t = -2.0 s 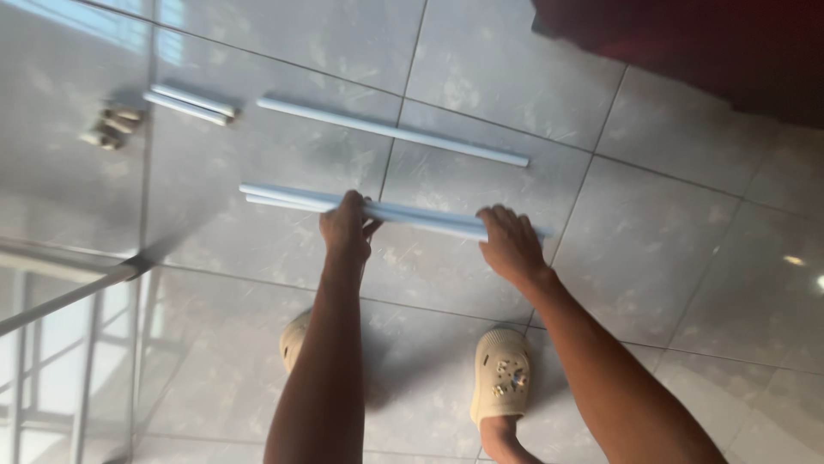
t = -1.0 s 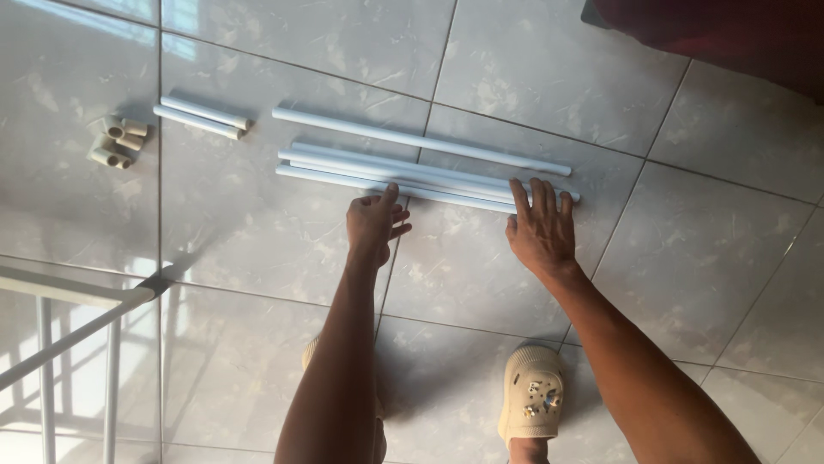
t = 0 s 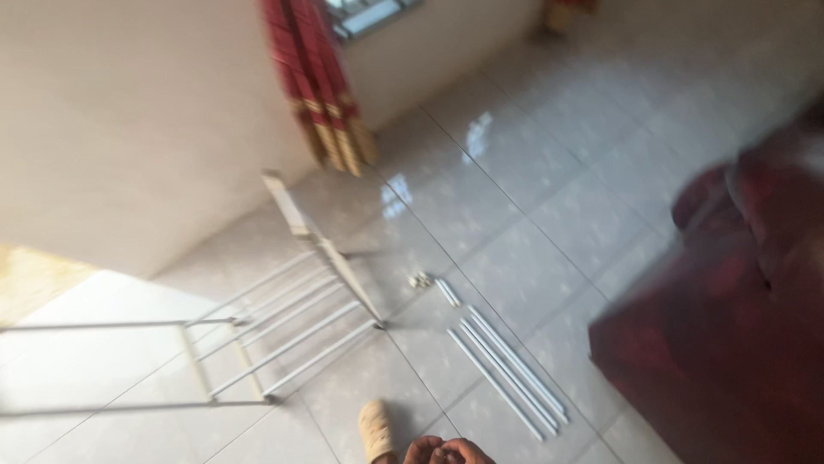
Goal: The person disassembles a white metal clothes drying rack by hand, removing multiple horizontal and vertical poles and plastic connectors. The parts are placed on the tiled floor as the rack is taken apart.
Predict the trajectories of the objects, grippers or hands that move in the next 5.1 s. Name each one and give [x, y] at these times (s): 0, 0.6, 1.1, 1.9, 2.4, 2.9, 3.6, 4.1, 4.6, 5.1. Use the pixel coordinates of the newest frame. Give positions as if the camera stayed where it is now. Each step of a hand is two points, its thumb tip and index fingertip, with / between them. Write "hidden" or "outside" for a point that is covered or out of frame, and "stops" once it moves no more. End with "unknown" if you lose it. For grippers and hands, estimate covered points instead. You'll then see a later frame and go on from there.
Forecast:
short white pole: hidden [96, 385] [96, 385] [90, 386] [113, 381] [119, 379] [90, 389] [128, 380] [115, 383] [126, 380]
cream plastic connector: hidden [104, 348] [104, 348] [104, 348] [104, 348] [104, 348] [95, 358] [129, 349] [115, 352] [100, 352]
cream plastic connector: hidden [113, 418] [113, 418] [105, 423] hidden hidden [96, 417] stops
left hand: [441, 434]/[437, 430] outside outside [181, 428]/[194, 419] [220, 395]/[231, 389] [213, 388]/[226, 385] [179, 337]/[190, 336] [203, 329]/[196, 332] [174, 337]/[187, 339] [219, 390]/[228, 387]
right hand: [444, 447]/[445, 435] outside [130, 447]/[134, 447] [66, 413]/[99, 415] [92, 415]/[115, 408] [94, 418]/[125, 402] [73, 334]/[81, 372] [119, 337]/[117, 360] [106, 333]/[107, 347] [102, 409]/[130, 395]

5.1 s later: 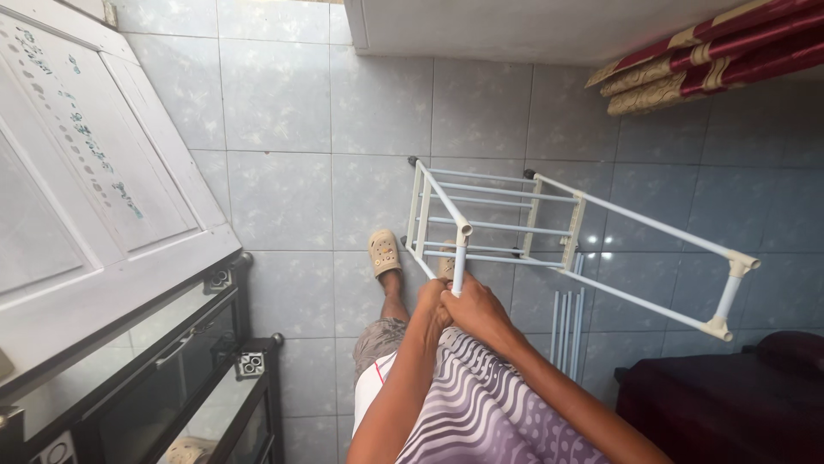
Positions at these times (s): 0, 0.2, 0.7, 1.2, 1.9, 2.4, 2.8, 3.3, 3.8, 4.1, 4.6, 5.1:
short white pole: [460, 268] [457, 265] [458, 269] [466, 280] [461, 278] [455, 268] [453, 266] [456, 272] [461, 274] [464, 279] [478, 277] [527, 271]
cream plastic connector: [463, 233] [463, 233] [463, 233] [466, 241] [463, 243] [459, 231] [459, 231] [459, 231] [464, 238] [462, 242] [494, 239] [530, 236]
cream plastic connector: [464, 315] [464, 315] [464, 315] [464, 315] [464, 315] [464, 315] [464, 315] [464, 315] [464, 315] [463, 317] [483, 316] [500, 311]
left hand: [449, 275]/[456, 277] [443, 277]/[451, 278] [440, 255]/[433, 255] [451, 208]/[456, 209] [436, 208]/[449, 224] [439, 278]/[450, 279] [439, 281]/[448, 281] [436, 273]/[447, 287] [445, 201]/[458, 212] [448, 214]/[457, 219] [455, 205]/[462, 213] [512, 230]/[509, 220]
right hand: [446, 293]/[453, 281] [444, 290]/[452, 275] [444, 271]/[450, 274] [468, 219]/[457, 241] [479, 221]/[451, 247] [440, 290]/[452, 277] [440, 296]/[457, 280] [437, 297]/[453, 283] [465, 215]/[444, 240] [461, 226]/[457, 239] [459, 227]/[456, 247] [546, 218]/[513, 240]

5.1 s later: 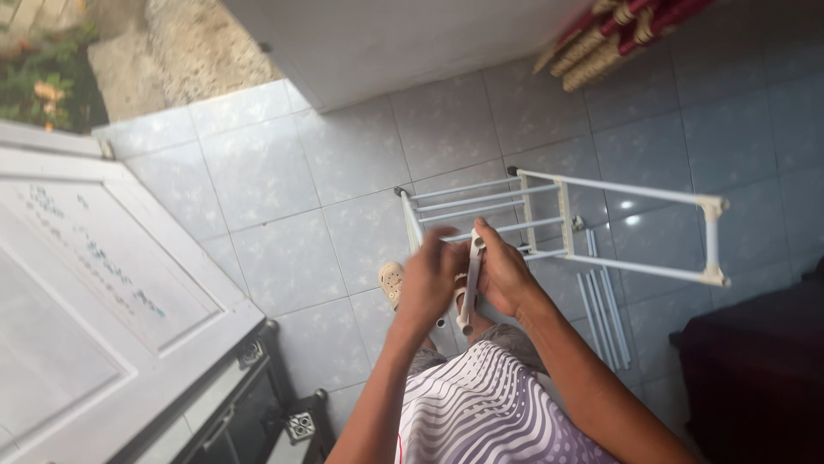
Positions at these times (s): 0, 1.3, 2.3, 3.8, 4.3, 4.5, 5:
short white pole: [471, 280] [597, 303] [539, 328] [712, 348] [610, 264] [574, 253] [550, 248]
cream plastic connector: [476, 242] [602, 277] hidden [713, 391] [624, 294] [589, 277] [571, 259]
cream plastic connector: [465, 322] hidden [575, 375] [713, 362] [622, 280] [588, 263] [561, 256]
left hand: [451, 244]/[450, 233] [606, 318]/[589, 320] [535, 318]/[543, 310] [729, 356]/[714, 351] [622, 272]/[614, 275] [586, 257]/[581, 260] [561, 251]/[557, 253]
right hand: [483, 222]/[460, 251] [594, 287]/[593, 282] [593, 327]/[577, 318] [711, 364]/[693, 364] [625, 294]/[619, 279] [585, 275]/[585, 269] [565, 261]/[571, 258]

